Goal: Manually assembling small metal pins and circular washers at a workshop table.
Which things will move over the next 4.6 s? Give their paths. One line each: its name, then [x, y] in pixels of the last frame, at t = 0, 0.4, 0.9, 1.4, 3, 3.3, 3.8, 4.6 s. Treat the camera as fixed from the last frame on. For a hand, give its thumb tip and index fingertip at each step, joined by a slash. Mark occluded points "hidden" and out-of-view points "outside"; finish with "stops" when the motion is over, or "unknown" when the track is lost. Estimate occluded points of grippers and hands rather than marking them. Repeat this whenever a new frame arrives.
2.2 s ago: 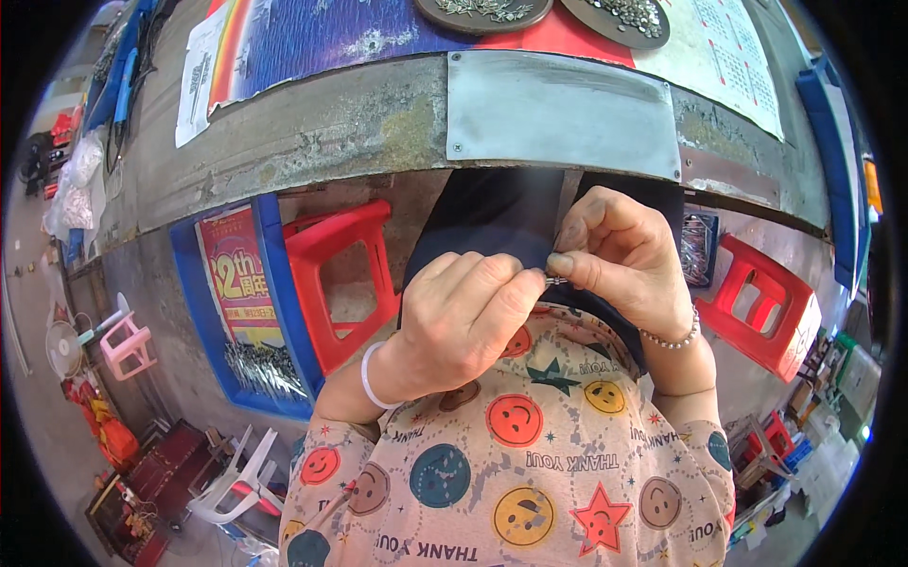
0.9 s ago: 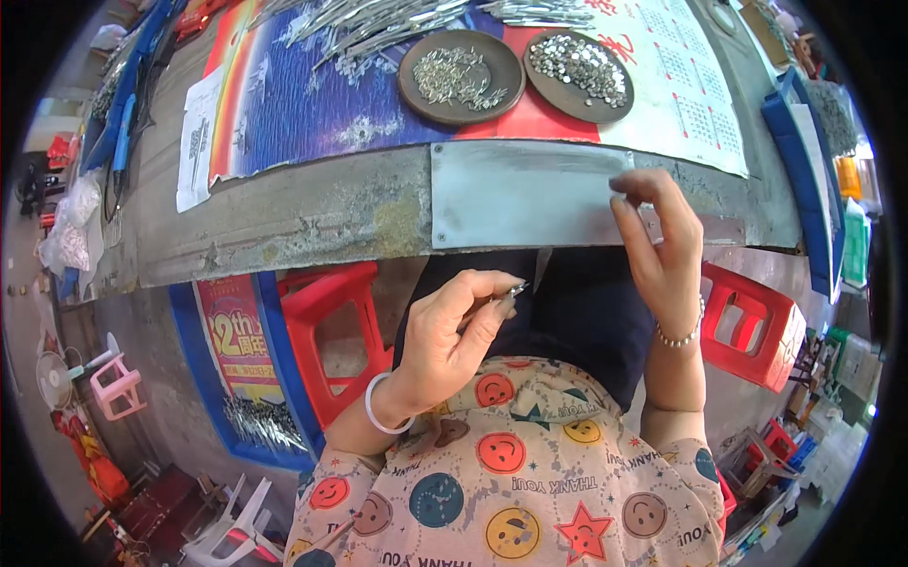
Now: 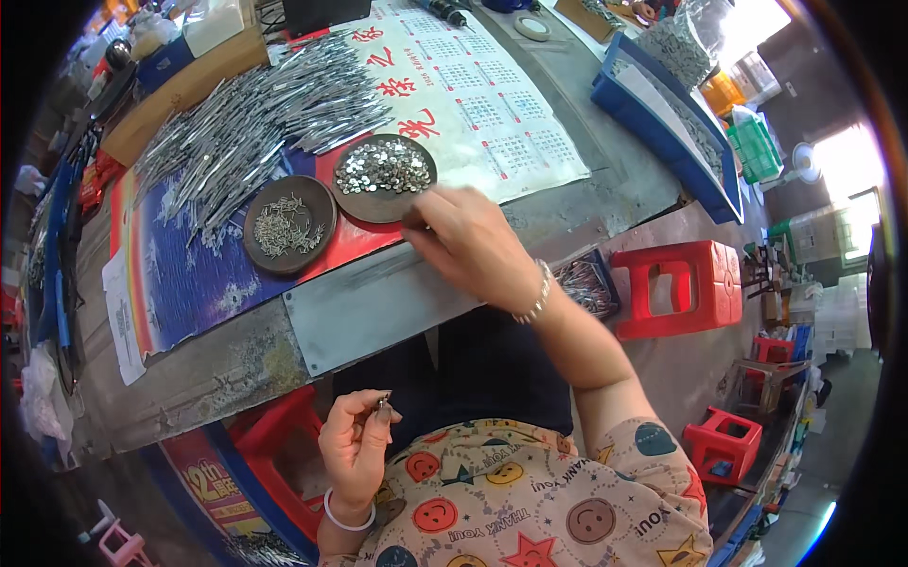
slim metal tweezers: [383, 405] [400, 394] [425, 389] [428, 402] [410, 395] [418, 391] [438, 383] [427, 397]
left hand: [382, 410]/[381, 396] [398, 403]/[397, 382] [423, 405]/[428, 376] [429, 425]/[424, 401] [422, 415]/[417, 398] [429, 418]/[422, 397] [442, 408]/[439, 385] [432, 418]/[420, 399]
right hand: [414, 236]/[422, 225] [450, 372]/[450, 365] [435, 404]/[436, 393] [437, 412]/[447, 398] [420, 401]/[433, 397] [421, 397]/[437, 394] [434, 387]/[445, 388] [422, 399]/[452, 336]

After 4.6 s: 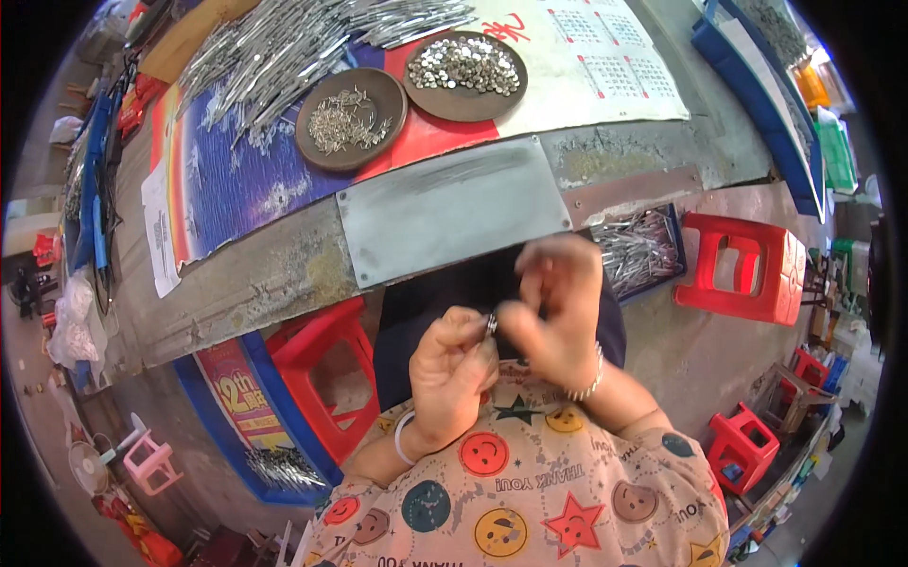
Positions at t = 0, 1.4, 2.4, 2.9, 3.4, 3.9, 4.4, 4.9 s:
slim metal tweezers: [490, 326] [455, 180] [450, 243] [479, 296] [476, 301] [471, 299] [473, 306] [475, 293]
left hand: [490, 350]/[482, 328] [419, 199]/[452, 179] [439, 275]/[449, 236] [477, 329]/[462, 290] [479, 336]/[464, 299] [476, 335]/[461, 297] [474, 332]/[463, 298] [471, 327]/[463, 302]
right hand: [484, 328]/[532, 258] [444, 311]/[446, 290] [484, 327]/[485, 313] [475, 308]/[486, 297] [462, 301]/[483, 305] [464, 297]/[481, 282] [488, 273]/[479, 283] [473, 302]/[482, 296]

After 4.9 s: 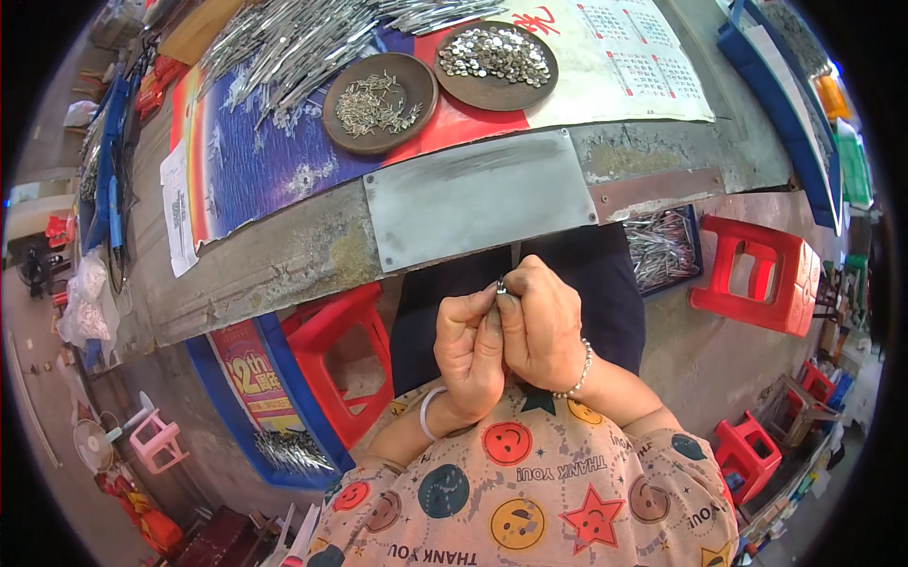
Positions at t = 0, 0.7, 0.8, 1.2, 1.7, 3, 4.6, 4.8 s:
slim metal tweezers: [501, 288] [501, 288] [503, 287] [547, 295] [507, 303] hidden hidden hidden
left hand: [495, 321]/[488, 296] [494, 320]/[492, 284] [490, 316]/[488, 285] [528, 331]/[530, 272] [483, 348]/[475, 309] [244, 318]/[240, 301] [251, 204]/[252, 167] [253, 197]/[256, 167]
right hand: [498, 296]/[508, 291] [493, 303]/[503, 294] [494, 298]/[501, 291] [569, 266]/[551, 259] [534, 276]/[534, 258] [443, 334]/[454, 321] [452, 276]/[451, 279] [451, 275]/[451, 280]

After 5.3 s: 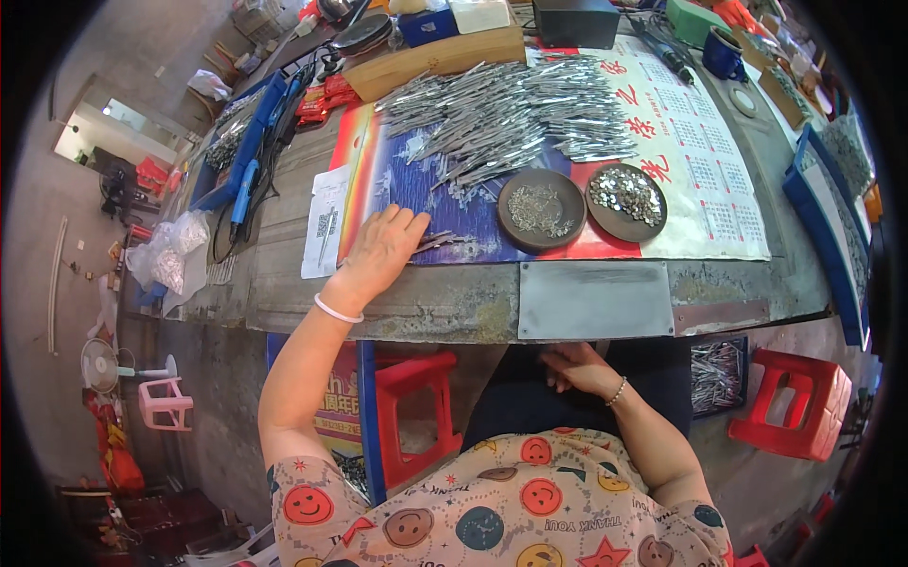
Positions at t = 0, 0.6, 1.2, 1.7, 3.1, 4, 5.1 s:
slim metal tweezers: [428, 242] [431, 238] [418, 234] [548, 400] [561, 409] [589, 418] [569, 384]
left hand: [412, 237]/[423, 222] [418, 242]/[428, 229] [408, 255]/[416, 226] [535, 413]/[547, 392] [551, 416]/[554, 401] [573, 421]/[576, 408] [564, 395]/[564, 384]
right hand: [545, 358]/[541, 364] [544, 358]/[542, 367] [554, 392]/[553, 390] [541, 210]/[541, 193] [576, 369]/[581, 382] [597, 411]/[606, 416] [594, 405]/[596, 395]

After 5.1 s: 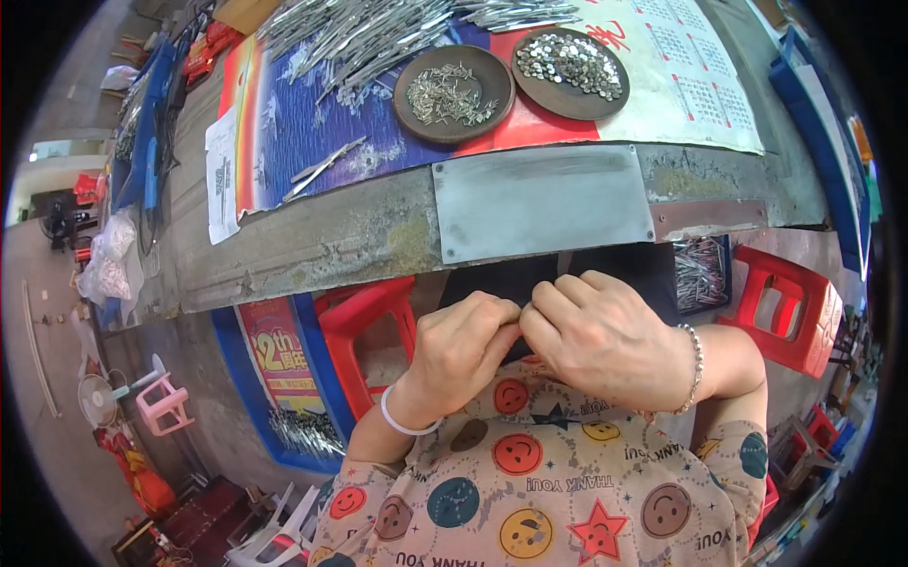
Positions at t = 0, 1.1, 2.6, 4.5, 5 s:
slim metal tweezers: [519, 316] [512, 330] [547, 301] [614, 332] [631, 322]
left hand: [516, 329]/[512, 318] [508, 338]/[512, 322] [539, 317]/[550, 286] [600, 354]/[612, 338] [611, 352]/[625, 331]
right hand: [556, 341]/[556, 330] [615, 122]/[623, 108] [568, 336]/[580, 326] [605, 339]/[622, 329] [621, 324]/[616, 327]

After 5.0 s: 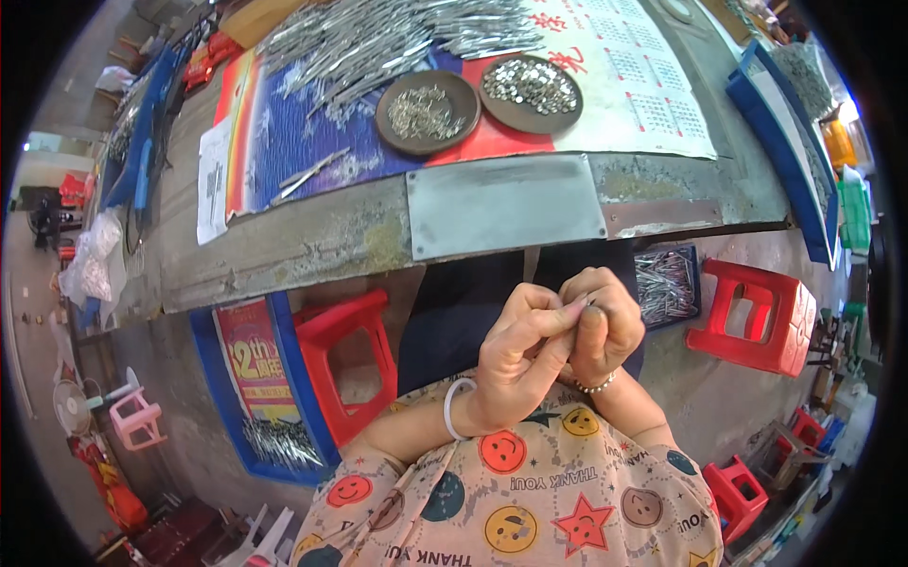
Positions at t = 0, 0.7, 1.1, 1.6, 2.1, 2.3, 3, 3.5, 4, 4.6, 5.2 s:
slim metal tweezers: [587, 303] [586, 298] [575, 311] [559, 304] [530, 287] [511, 274] [554, 176] [509, 179] [562, 178] [542, 224] [546, 276]
left hand: [571, 334]/[582, 311] [565, 330]/[577, 300] [564, 334]/[579, 308] [546, 331]/[550, 305] [516, 310]/[521, 287] [501, 287]/[515, 263] [525, 181]/[549, 171] [477, 188]/[506, 178] [529, 181]/[555, 176] [529, 237]/[545, 210] [542, 297]/[551, 254]
right hand: [577, 303]/[574, 311] [578, 309]/[570, 313] [627, 271]/[647, 243] [546, 315]/[605, 259] [549, 282]/[565, 275] [501, 304]/[510, 297] [489, 304]/[495, 291] [495, 300]/[493, 279] [488, 299]/[490, 286] [525, 300]/[528, 294] [542, 260]/[559, 262]

